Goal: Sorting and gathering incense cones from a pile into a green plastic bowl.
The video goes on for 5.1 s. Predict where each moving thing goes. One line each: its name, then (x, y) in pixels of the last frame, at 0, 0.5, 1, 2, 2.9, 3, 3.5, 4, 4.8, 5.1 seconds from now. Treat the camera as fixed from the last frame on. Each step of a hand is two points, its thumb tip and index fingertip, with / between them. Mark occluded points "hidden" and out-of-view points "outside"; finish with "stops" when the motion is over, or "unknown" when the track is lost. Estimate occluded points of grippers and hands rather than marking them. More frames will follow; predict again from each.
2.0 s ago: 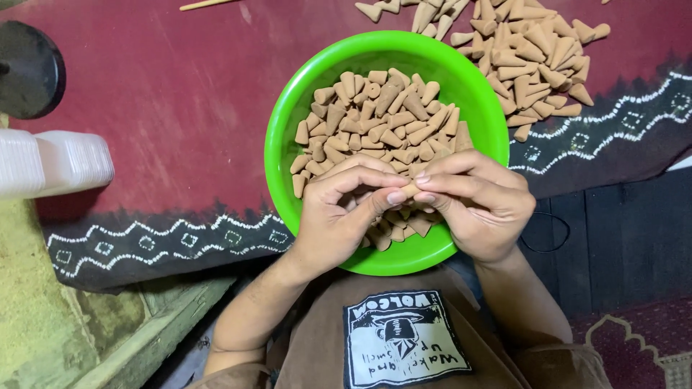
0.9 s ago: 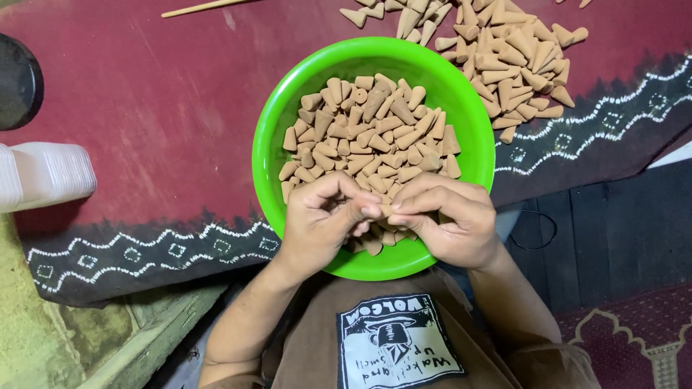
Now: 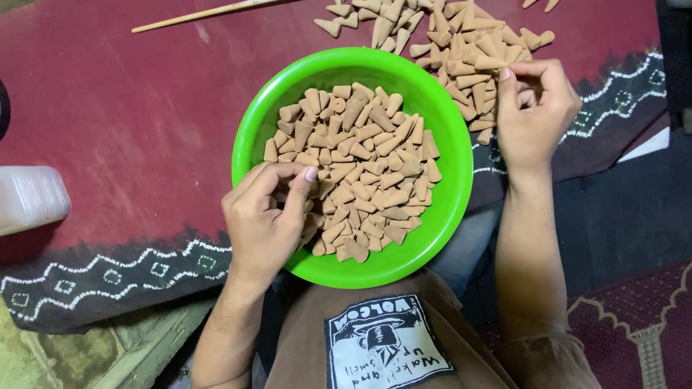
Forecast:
left hand: (311, 169)/(309, 174) (312, 170)/(308, 176) (254, 168)/(232, 151) (252, 173)/(230, 154) (253, 173)/(234, 154) (253, 172)/(235, 153) (260, 170)/(243, 153) (265, 169)/(253, 153) stops
right hand: (509, 69)/(512, 72) (413, 161)/(419, 137) (336, 240)/(332, 158) (330, 243)/(314, 198) (337, 159)/(319, 129) (331, 158)/(316, 128) (347, 188)/(343, 151) (408, 190)/(409, 155) (409, 171)/(412, 162) (394, 158)/(397, 119)

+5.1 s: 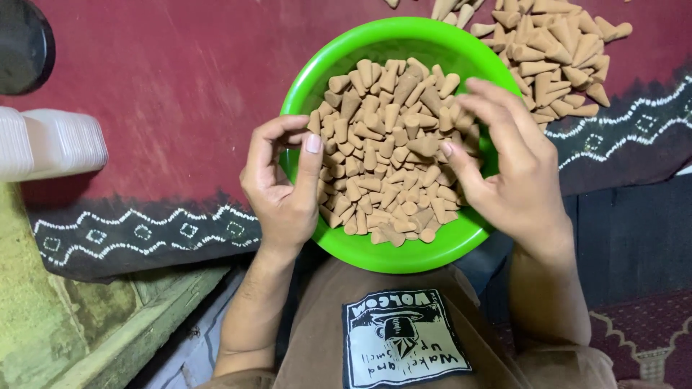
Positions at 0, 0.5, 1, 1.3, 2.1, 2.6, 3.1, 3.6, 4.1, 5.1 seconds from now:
left hand: (313, 138)/(302, 122) (313, 137)/(304, 123) (289, 139)/(280, 124) (264, 139)/(253, 121) (408, 216)/(415, 207) (391, 184)/(396, 165) (373, 155)/(373, 148) (373, 156)/(368, 152) (375, 166)/(373, 160) (388, 182)/(384, 162)
right hand: (448, 141)/(459, 99) (372, 225)/(364, 171) (402, 253)/(393, 187) (376, 203)/(369, 176) (441, 195)/(447, 191) (434, 225)/(407, 218) (423, 238)/(416, 225) (448, 145)/(469, 117) (387, 201)/(385, 198) (406, 201)/(389, 176)

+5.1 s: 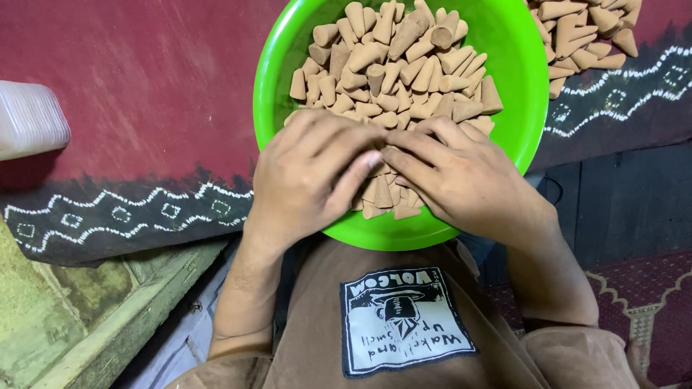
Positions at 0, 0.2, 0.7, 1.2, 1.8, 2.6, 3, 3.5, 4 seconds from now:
left hand: (383, 155)/(378, 131) (387, 166)/(388, 144) (366, 143)/(341, 154) (351, 132)/(332, 155) (355, 131)/(337, 153) (362, 130)/(345, 136) stops
right hand: (404, 175)/(384, 146) (414, 161)/(409, 154) (426, 118)/(439, 98) (415, 134)/(424, 122) (440, 141)/(438, 131) (430, 169)/(434, 154) (439, 171)/(440, 160) (441, 172)/(443, 165) (444, 169)/(441, 159)

